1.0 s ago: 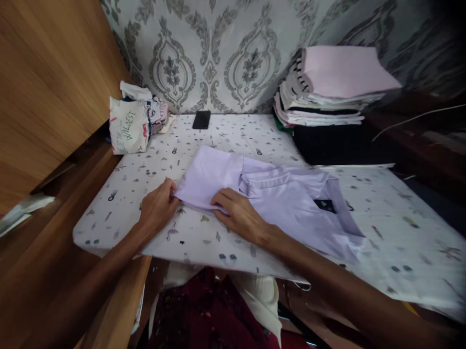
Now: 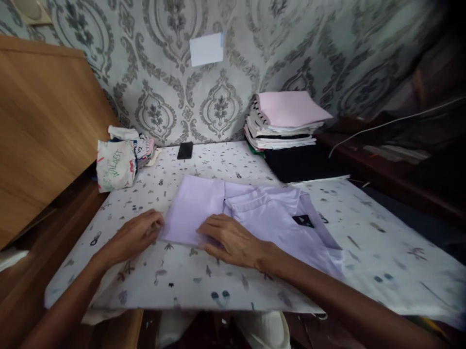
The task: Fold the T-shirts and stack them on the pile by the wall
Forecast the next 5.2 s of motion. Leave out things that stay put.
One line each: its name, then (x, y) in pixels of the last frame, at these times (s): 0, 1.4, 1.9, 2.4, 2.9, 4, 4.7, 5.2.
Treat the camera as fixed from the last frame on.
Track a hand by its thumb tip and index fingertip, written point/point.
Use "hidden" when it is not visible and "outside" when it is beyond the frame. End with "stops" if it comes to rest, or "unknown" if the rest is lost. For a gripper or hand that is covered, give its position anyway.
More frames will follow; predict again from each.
lavender collared T-shirt: (249, 216) (249, 220) (239, 222) (272, 219) (285, 215) (295, 231) (283, 229) (278, 229)
left hand: (158, 227)/(163, 226) (184, 181)/(180, 182) (188, 206)/(181, 201) (299, 227)/(292, 207) (338, 236)/(322, 214) (254, 255)/(255, 255) (283, 224)/(268, 198) (271, 195)/(257, 182)
right hand: (201, 242)/(200, 237) (204, 211)/(211, 192) (244, 181)/(226, 181) unknown

